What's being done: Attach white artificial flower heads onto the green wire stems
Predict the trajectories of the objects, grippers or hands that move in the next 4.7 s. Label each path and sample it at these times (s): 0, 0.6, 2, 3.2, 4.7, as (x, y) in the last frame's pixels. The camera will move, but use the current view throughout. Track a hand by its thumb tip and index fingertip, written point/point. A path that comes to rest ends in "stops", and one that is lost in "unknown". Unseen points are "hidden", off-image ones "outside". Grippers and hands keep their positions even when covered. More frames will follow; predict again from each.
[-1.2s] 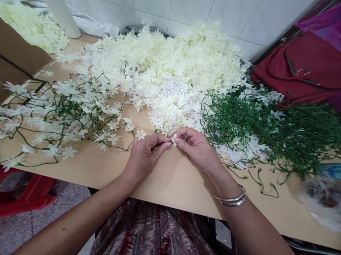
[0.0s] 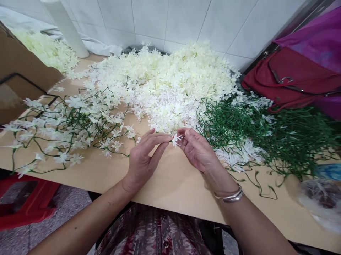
left hand: (165, 143)/(172, 141) (141, 129)/(149, 119) (170, 152)/(171, 155) (175, 160)/(176, 161) (164, 143)/(166, 143)
right hand: (185, 131)/(179, 132) (178, 139)/(175, 135) (197, 131)/(197, 127) (192, 131)/(186, 128) (168, 144)/(168, 145)

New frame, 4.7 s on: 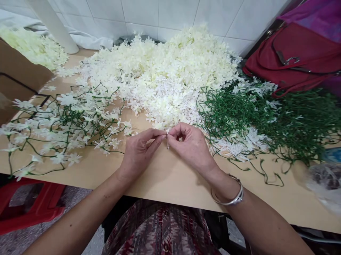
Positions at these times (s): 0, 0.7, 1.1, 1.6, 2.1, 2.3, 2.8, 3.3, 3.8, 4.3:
white flower head with stamens: (167, 135) (166, 131) (165, 134) (167, 131) (165, 134) (166, 133) (162, 127) (162, 130) stops
left hand: (163, 136)/(166, 136) (161, 135)/(164, 133) (163, 138)/(162, 135) (163, 135)/(163, 131) (162, 134)/(164, 132) (162, 135)/(163, 132) (159, 128)/(157, 130) (161, 128)/(160, 131) stops
right hand: (168, 137)/(169, 138) (166, 133)/(165, 127) (167, 132)/(166, 135) (166, 132)/(170, 126) (167, 131)/(164, 133) (167, 130)/(167, 132) (166, 129)/(165, 132) (166, 132)/(167, 137) (165, 130)/(166, 135) (166, 130)/(166, 128)

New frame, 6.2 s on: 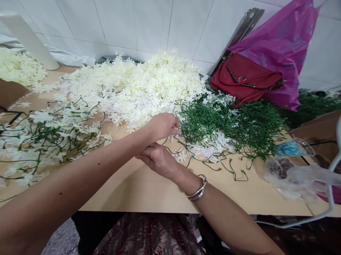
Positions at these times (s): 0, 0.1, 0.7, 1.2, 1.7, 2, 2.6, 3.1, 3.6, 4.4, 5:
white flower head with stamens: (144, 141) (145, 141) (149, 140) (145, 140) (143, 142) (141, 143) (141, 144) (141, 144) (141, 143) (142, 146) (146, 154)
green wire stem: hidden hidden (137, 136) (135, 147) (135, 151) (136, 152) (136, 157) (136, 158) (137, 158) (138, 160) (133, 167)
left hand: (178, 131)/(177, 130) (176, 128)/(177, 129) (136, 130)/(134, 134) (137, 139)/(138, 139) (139, 140)/(140, 141) (140, 141)/(141, 144) (142, 145)/(142, 148) (142, 145)/(143, 150) (142, 144)/(143, 148) (143, 146)/(144, 151) (142, 147)/(143, 145)
right hand: (138, 154)/(136, 160) (139, 153)/(137, 159) (149, 139)/(147, 139) (146, 138)/(149, 137) (144, 141)/(146, 140) (141, 143)/(146, 142) (141, 144)/(147, 144) (140, 144)/(146, 144) (141, 141)/(144, 142) (140, 147)/(147, 146) (154, 133)/(155, 132)

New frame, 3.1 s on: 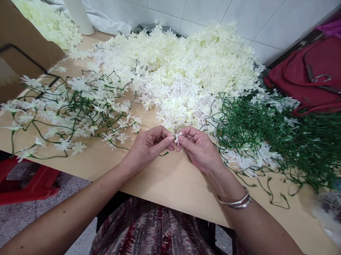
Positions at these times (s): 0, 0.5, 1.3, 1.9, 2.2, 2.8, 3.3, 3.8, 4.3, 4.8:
white flower head with stamens: (178, 137) (178, 136) (178, 140) (184, 151) stops
green wire stem: (165, 150) (167, 151) (167, 151) (163, 160) stops
white flower head: hidden hidden hidden hidden hidden (166, 124) (167, 124) (169, 131) (171, 128) (172, 131)
left hand: (176, 138)/(174, 143) (176, 136)/(174, 141) (176, 140)/(174, 145) (173, 139)/(173, 137) (167, 130)/(171, 129) (164, 126)/(164, 124) (162, 126)/(165, 123) (167, 125)/(160, 131) (171, 125)/(168, 124) (175, 128)/(171, 131)
right hand: (177, 137)/(179, 137) (178, 134)/(178, 134) (176, 140)/(181, 141) (188, 126)/(189, 126) (190, 127)/(188, 129) (188, 145)/(193, 147) (199, 133)/(201, 136) (185, 133)/(191, 134) (186, 128)/(189, 127) (179, 136)/(186, 138)

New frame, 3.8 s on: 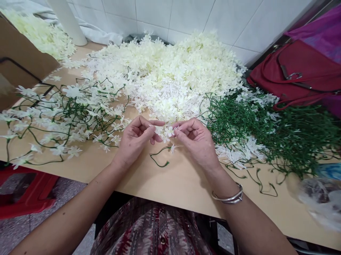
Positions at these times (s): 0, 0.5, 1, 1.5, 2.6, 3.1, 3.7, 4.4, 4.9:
green wire stem: (155, 157) (155, 157) (155, 157) (155, 157) (155, 157) (167, 157) (160, 154) (158, 158) (156, 157)
white flower head: (160, 130) (162, 127) (162, 130) (166, 132) (181, 123) (184, 124) (175, 137) (166, 138) (163, 138)
left hand: (157, 125)/(151, 130) (161, 124)/(159, 123) (165, 127)/(162, 131) (170, 130)/(172, 129) (172, 149)/(174, 140) (169, 162)/(166, 165) (166, 141)/(164, 140) (165, 140)/(163, 142) (162, 139)/(161, 142)
right hand: (174, 130)/(180, 131) (176, 127)/(179, 125) (169, 134)/(175, 135) (170, 134)/(171, 140) (180, 124)/(183, 127) (182, 123)/(188, 125) (174, 136)/(174, 137) (166, 137)/(169, 138) (163, 137)/(165, 140)

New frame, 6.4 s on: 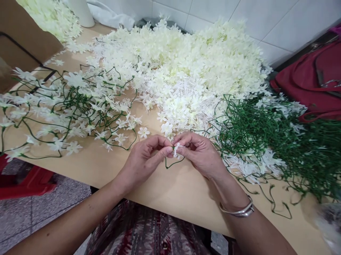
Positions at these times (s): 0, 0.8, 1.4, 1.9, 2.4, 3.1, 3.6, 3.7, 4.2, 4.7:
white flower head: hidden hidden hidden (152, 153) (178, 146) (175, 128) (186, 133) (186, 133) (215, 124) (240, 120)
left hand: (172, 148)/(171, 151) (136, 133)/(139, 120) (142, 137)/(150, 137) (146, 152)/(156, 149) (176, 147)/(178, 147) (175, 128)/(174, 128) (182, 136)/(183, 133) (182, 137)/(184, 134) (184, 140)/(185, 130) (197, 156)/(206, 155)
right hand: (173, 149)/(179, 150) (210, 131)/(194, 132) (208, 136)/(195, 133) (199, 148)/(198, 153) (194, 139)/(192, 138) (193, 130)/(194, 132) (188, 138)/(188, 142) (189, 137)/(188, 140) (212, 124)/(216, 131) (234, 118)/(240, 121)

